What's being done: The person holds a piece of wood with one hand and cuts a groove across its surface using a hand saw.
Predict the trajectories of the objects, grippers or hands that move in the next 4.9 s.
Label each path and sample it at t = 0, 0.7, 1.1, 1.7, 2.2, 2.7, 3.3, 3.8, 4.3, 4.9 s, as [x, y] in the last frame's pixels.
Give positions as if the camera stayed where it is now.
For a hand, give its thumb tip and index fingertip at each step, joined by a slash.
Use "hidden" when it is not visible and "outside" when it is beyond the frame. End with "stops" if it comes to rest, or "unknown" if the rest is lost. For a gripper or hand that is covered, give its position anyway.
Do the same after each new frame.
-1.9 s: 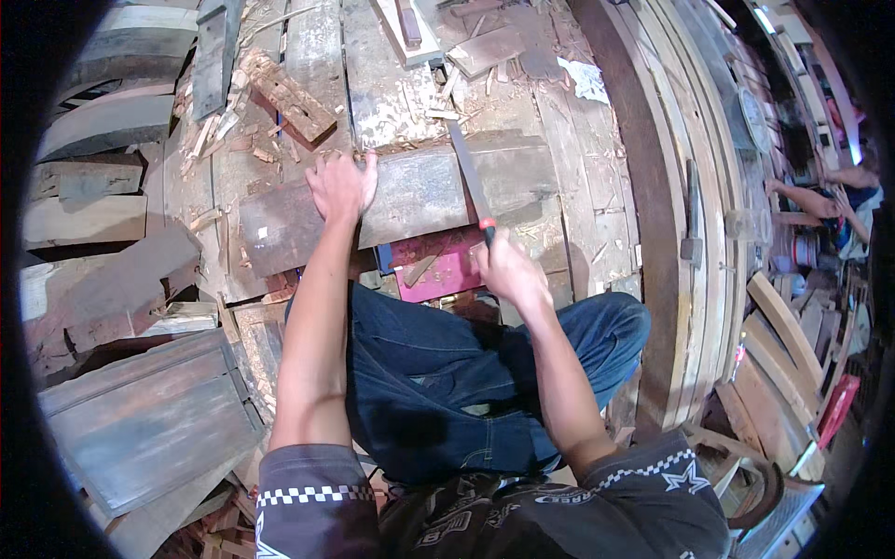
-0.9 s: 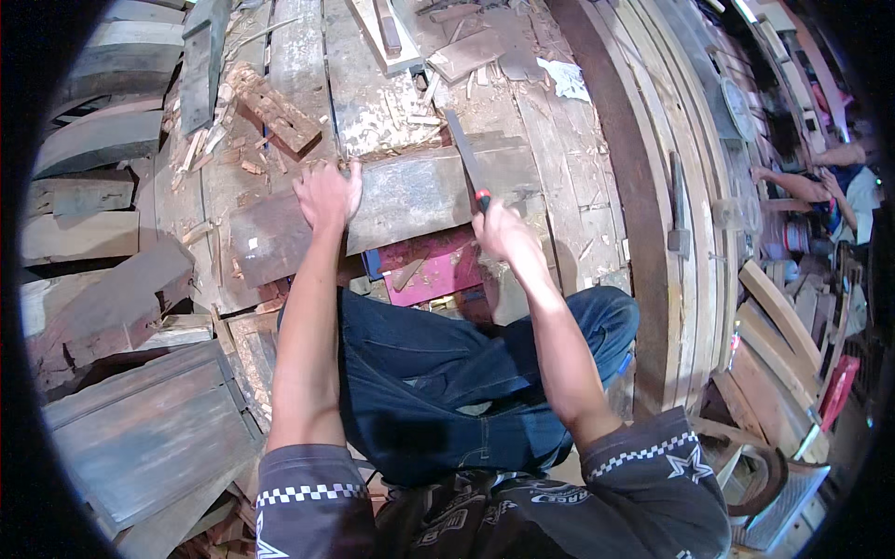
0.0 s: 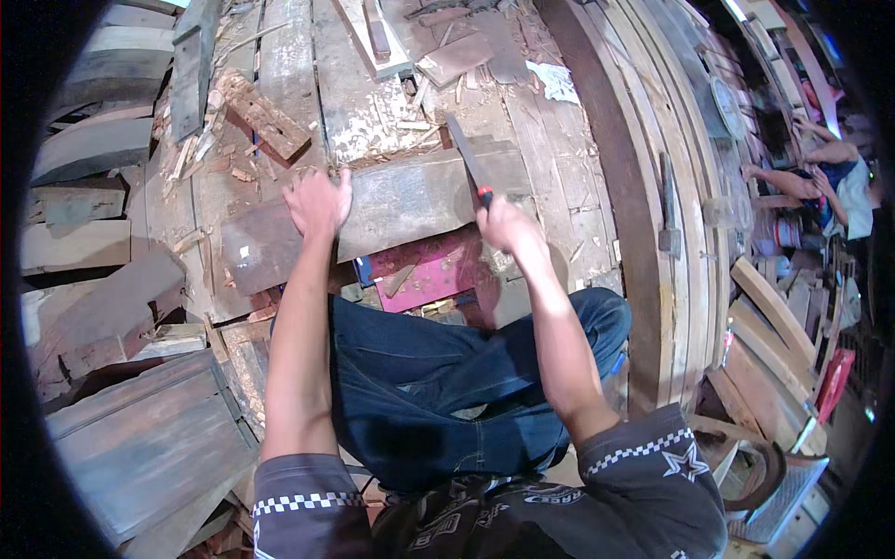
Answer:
flat metal file with red and black handle: [473, 166] [478, 177] [474, 161] [472, 184] [494, 189] [507, 187] [506, 162] [516, 164] [523, 163] [519, 176]
right hand: [488, 213]/[500, 213] [491, 224]/[506, 225] [484, 208]/[498, 209] [487, 236]/[500, 232] [504, 237]/[517, 236] [515, 239]/[528, 242] [514, 205]/[528, 215] [526, 209]/[538, 219] [532, 203]/[547, 221] [522, 219]/[537, 221]

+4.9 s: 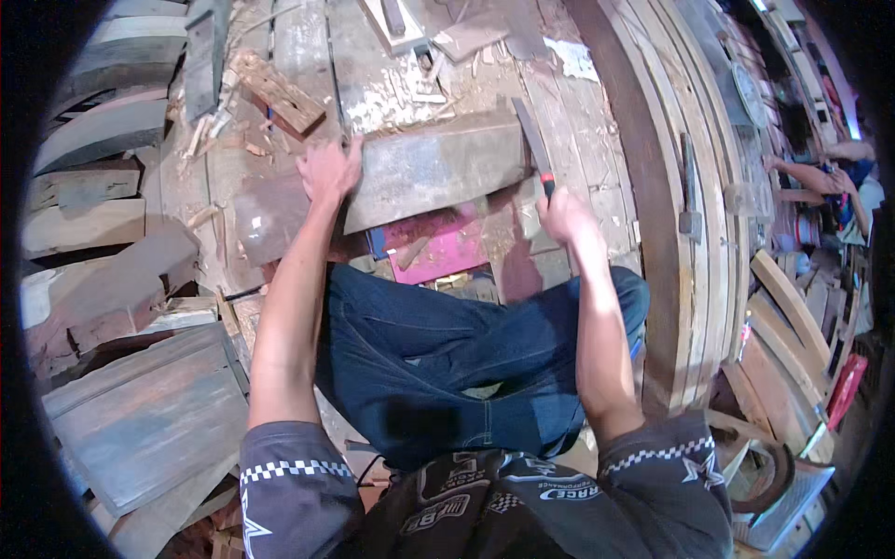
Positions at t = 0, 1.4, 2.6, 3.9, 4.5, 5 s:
flat metal file with red and black handle: [538, 151] [469, 166] [464, 178] [462, 187] [461, 188] [458, 199]
left hand: [359, 135]/[336, 138] [321, 152]/[298, 152] [326, 148]/[306, 145] [324, 149]/[304, 150] [320, 150]/[301, 154] [317, 154]/[299, 157]
right hand: [542, 194]/[557, 197] [477, 220]/[499, 210] [471, 240]/[487, 234] [469, 248]/[486, 243] [469, 249]/[484, 241] [468, 262]/[486, 255]

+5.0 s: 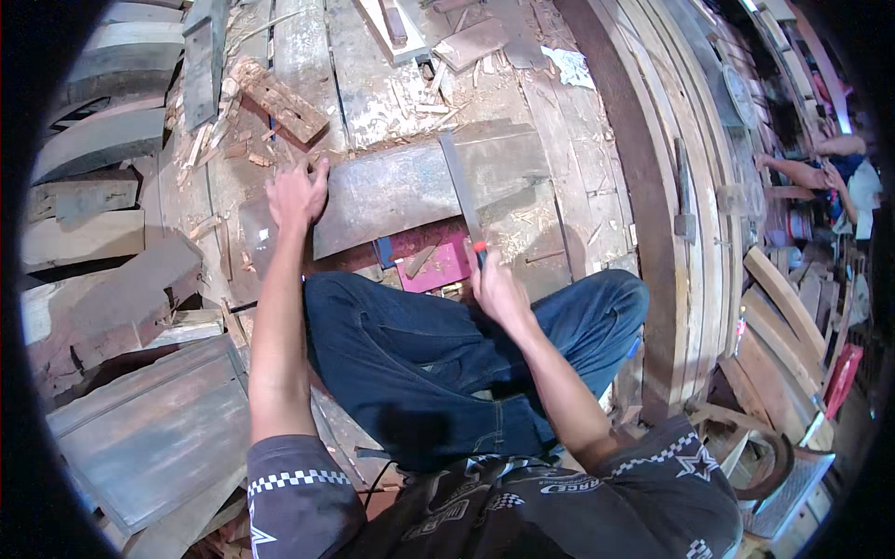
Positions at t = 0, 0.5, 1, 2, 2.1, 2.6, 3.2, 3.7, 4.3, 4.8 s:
flat metal file with red and black handle: [466, 207] [474, 225] [476, 216] [473, 189] [470, 222] [482, 217] [488, 181] [489, 177] [494, 215] [496, 197]
right hand: [476, 268]/[493, 261] [483, 287]/[500, 279] [485, 285]/[504, 278] [482, 263]/[498, 253] [478, 287]/[493, 277] [492, 279]/[509, 273] [490, 244]/[508, 239] [490, 244]/[510, 239] [496, 271]/[512, 269] [496, 259]/[515, 255]

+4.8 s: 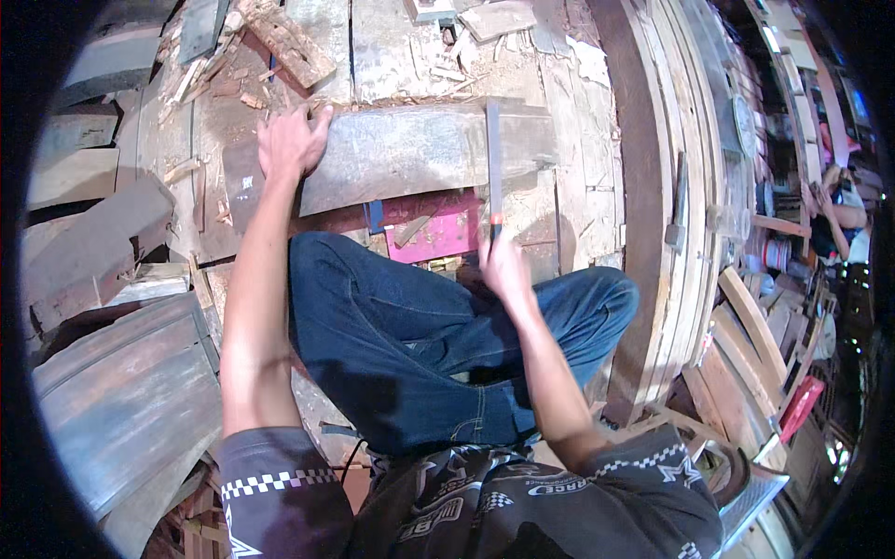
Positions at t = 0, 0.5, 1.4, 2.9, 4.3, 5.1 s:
flat metal file with red and black handle: [495, 175] [510, 156] [488, 154] [460, 190] [457, 144] [480, 113]
left hand: [327, 107]/[304, 104] [336, 104]/[311, 101] [332, 106]/[308, 107] [325, 108]/[302, 107] [214, 162]/[229, 147] [233, 170]/[222, 167]
right hand: [487, 238]/[506, 237] [501, 218]/[519, 215] [483, 218]/[501, 222] [466, 266]/[482, 263] [459, 199]/[471, 194] [490, 176]/[499, 174]

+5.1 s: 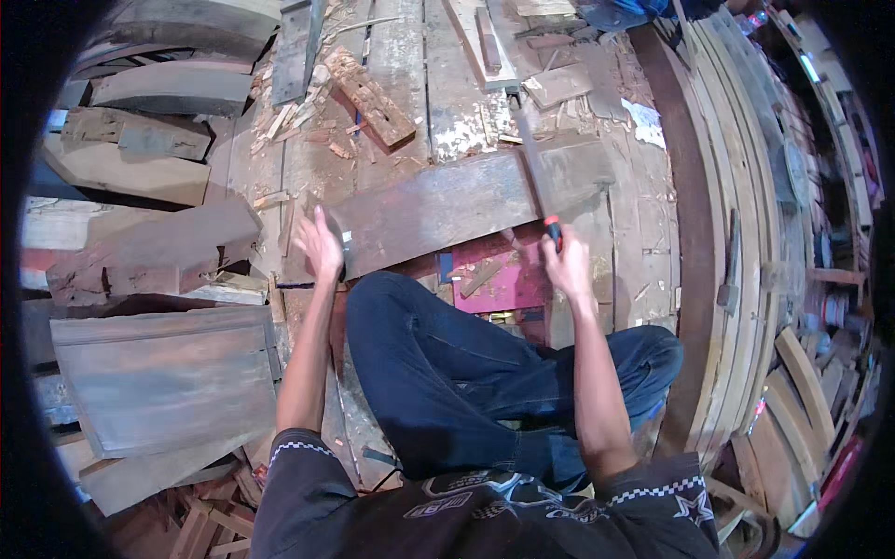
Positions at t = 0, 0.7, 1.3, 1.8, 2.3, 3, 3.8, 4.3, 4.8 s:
flat metal file with red and black handle: [537, 176] [528, 208] [538, 237] [540, 231] [537, 216] [540, 219] [531, 206] [535, 206] [542, 235]
left hand: [314, 210]/[303, 205] [371, 164]/[352, 180] stops
right hand: [546, 235]/[555, 234] [532, 257]/[543, 253] [542, 288]/[552, 284] [544, 282]/[557, 277] [538, 264]/[547, 267] [547, 268]/[553, 273] [536, 252]/[545, 259] [541, 255]/[552, 257] [540, 283]/[549, 291]

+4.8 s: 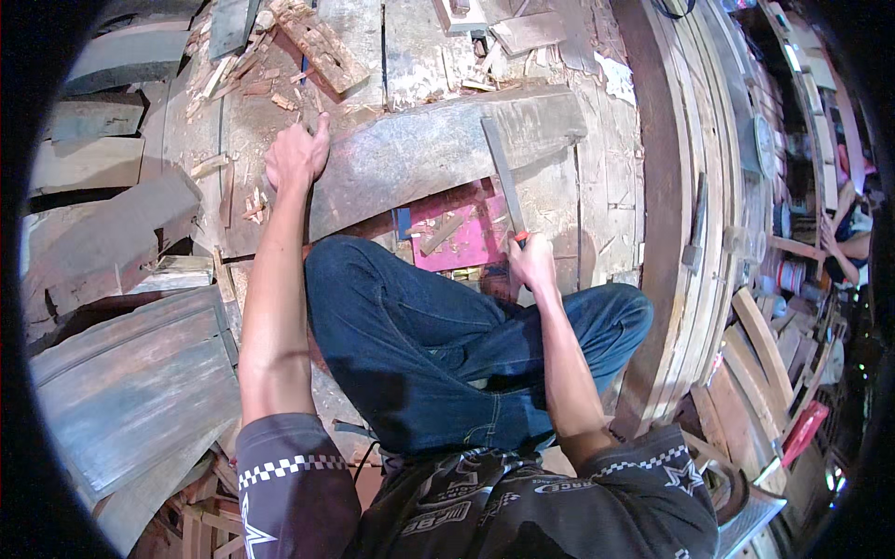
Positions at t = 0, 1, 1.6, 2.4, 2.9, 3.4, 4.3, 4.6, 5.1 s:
flat metal file with red and black handle: [508, 189] [502, 191] [498, 177] [493, 152] [491, 149] [495, 140] [506, 193] [495, 167] [490, 163]
right hand: [506, 239]/[514, 246] [509, 244]/[509, 244] [505, 229]/[512, 230] [499, 202]/[504, 205] [500, 199]/[504, 204] [504, 191]/[508, 196] [509, 248]/[515, 248] [504, 211]/[506, 216] [500, 208]/[504, 214]

